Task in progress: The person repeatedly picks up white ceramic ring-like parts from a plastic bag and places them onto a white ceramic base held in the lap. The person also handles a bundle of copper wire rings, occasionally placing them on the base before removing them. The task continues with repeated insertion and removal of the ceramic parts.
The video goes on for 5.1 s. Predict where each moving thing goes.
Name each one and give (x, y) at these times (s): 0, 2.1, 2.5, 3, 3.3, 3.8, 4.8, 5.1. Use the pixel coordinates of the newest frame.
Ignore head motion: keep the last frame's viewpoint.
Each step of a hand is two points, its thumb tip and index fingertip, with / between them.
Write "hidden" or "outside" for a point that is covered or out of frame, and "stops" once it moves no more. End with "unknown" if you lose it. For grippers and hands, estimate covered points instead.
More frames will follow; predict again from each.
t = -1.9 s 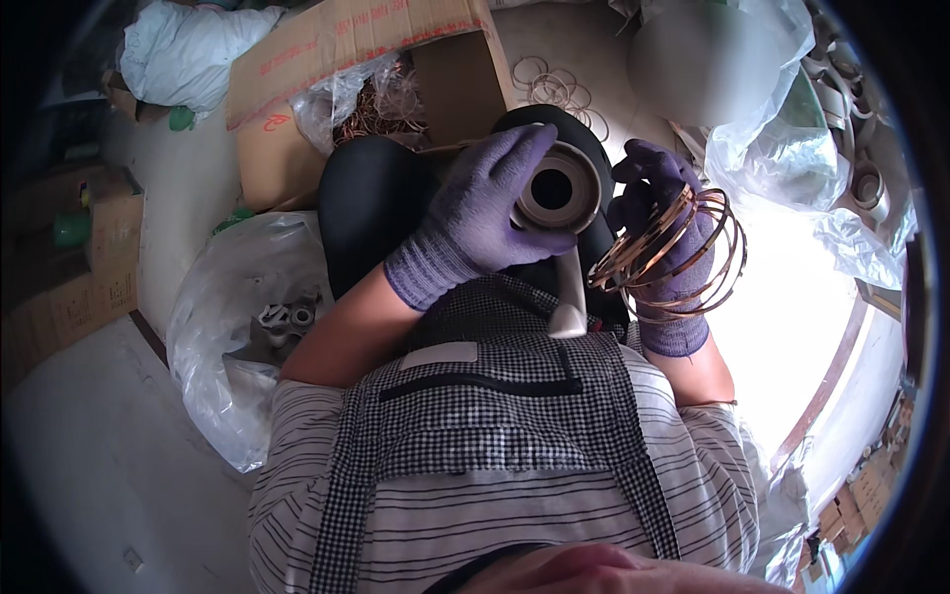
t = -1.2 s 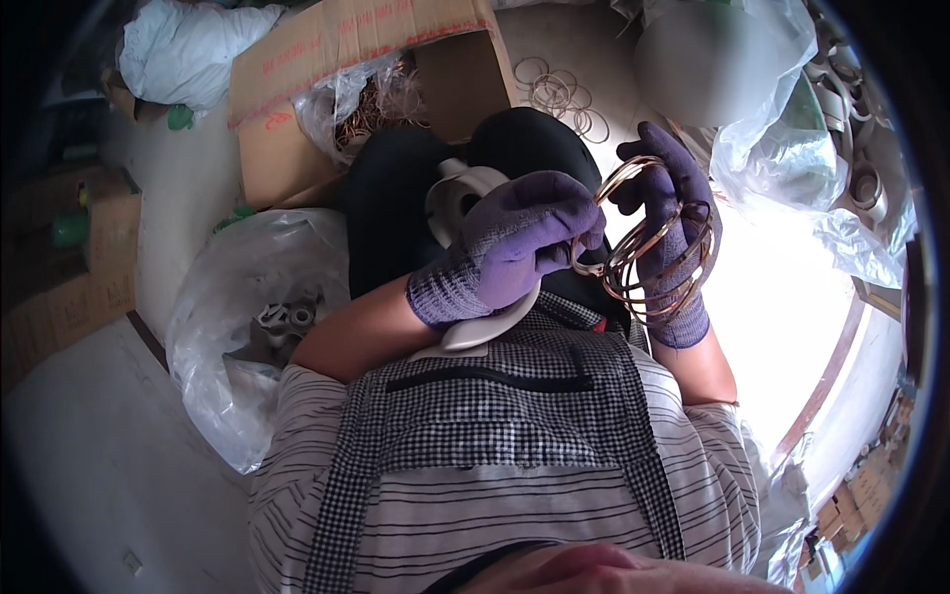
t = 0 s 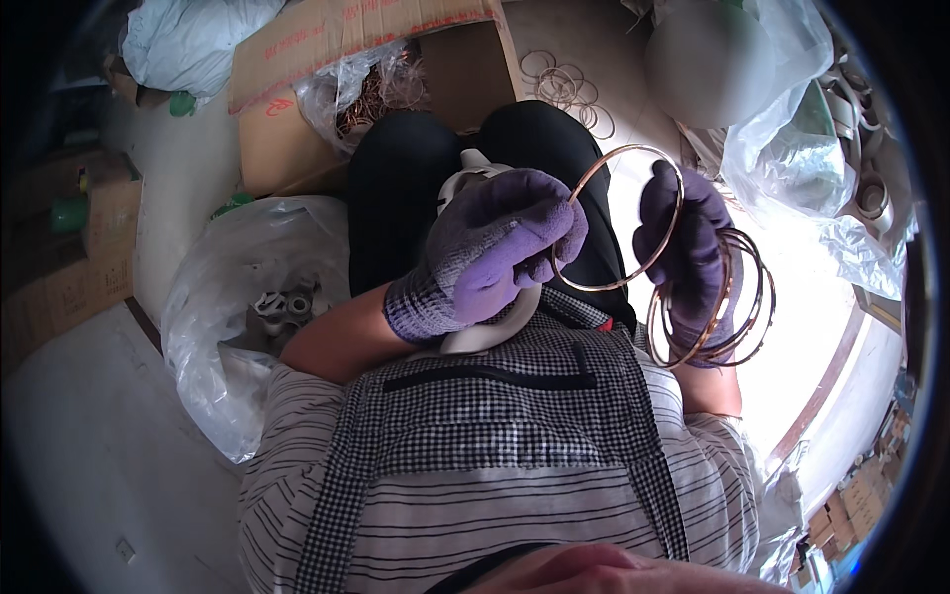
white jug top with handle and spout: (475, 190) (592, 204) (582, 191) (576, 200) (572, 204) (583, 212) (555, 221) (561, 269)
bundle of copper rings: (712, 300) (635, 278) (635, 265) (639, 294) (638, 296) (656, 297) (618, 296) (605, 315)
single copper ring: (617, 218) (601, 221) (595, 221) (587, 230) (579, 231) (588, 235) (556, 202) (568, 244)
left hand: (547, 210)/(585, 194) (565, 201)/(589, 153) (563, 207)/(570, 160) (543, 215)/(566, 169) (547, 236)/(560, 172) (559, 294)/(575, 170) (526, 195)/(563, 171) (528, 236)/(558, 218)
right hand: (705, 213)/(659, 189) (641, 203)/(643, 175) (644, 203)/(631, 174) (632, 224)/(625, 189) (615, 245)/(615, 192) (607, 302)/(624, 185) (571, 273)/(589, 160) (600, 293)/(611, 211)

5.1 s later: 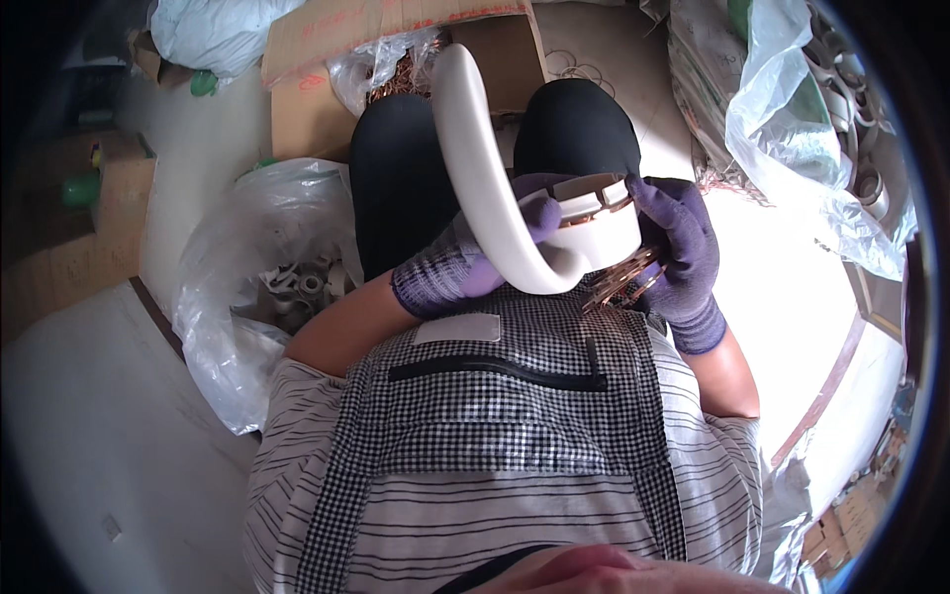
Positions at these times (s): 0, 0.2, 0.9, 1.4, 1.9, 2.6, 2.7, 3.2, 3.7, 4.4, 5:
white jug top with handle and spout: (585, 226) (569, 242) hidden hidden hidden hidden hidden hidden hidden hidden hidden
bundle of copper rings: (623, 279) (601, 285) hidden (747, 135) (701, 148) (690, 190) (718, 226) (702, 216) (678, 205) (743, 273) (725, 270)
single copper ring: (588, 214) (573, 231) hidden hidden hidden hidden hidden hidden hidden hidden hidden
white jug top with handle and spout: hidden hidden hidden hidden (358, 274) (549, 156) (593, 159) (613, 175) (617, 158) stops
single copper ring: hidden hidden hidden hidden hidden hidden hidden hidden (656, 189) (643, 170) (637, 186)
left hand: (552, 203)/(576, 195) (544, 221)/(556, 213) (447, 177)/(451, 140) (359, 308)/(342, 293) (391, 269)/(379, 269) (512, 206)/(530, 180) (547, 179)/(565, 183) (568, 191)/(598, 193) (634, 194)/(631, 185) (583, 155)/(598, 157) (590, 174)/(603, 133)
right hand: (618, 258)/(627, 183) (592, 269)/(611, 198) unknown

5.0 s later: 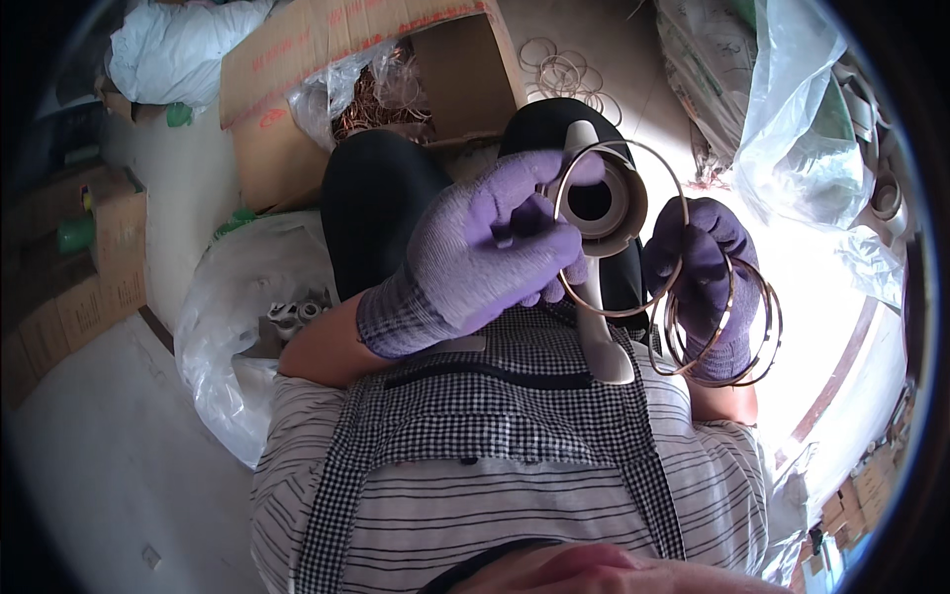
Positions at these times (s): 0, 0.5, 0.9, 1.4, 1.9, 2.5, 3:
bundle of copper rings: (718, 319) (651, 263) (635, 256) (628, 260) (662, 271) (673, 263) (658, 265)
white jug top with handle and spout: (594, 202) (613, 196) (594, 192) (594, 198) (586, 207) (580, 192) (584, 194)
single copper ring: (620, 229) (611, 199) (598, 203) (599, 206) (596, 212) stops
left hand: (563, 226)/(579, 169) (567, 177)/(583, 136) (561, 178)/(570, 142) (576, 171)/(575, 143) (569, 174)/(569, 143) (570, 194)/(574, 150) (557, 266)/(570, 142)
right hand: (693, 232)/(671, 241) (654, 201)/(657, 213) (647, 231)/(661, 200) (632, 197)/(641, 170) (646, 197)/(639, 184) (647, 193)/(636, 175) (625, 276)/(631, 161)

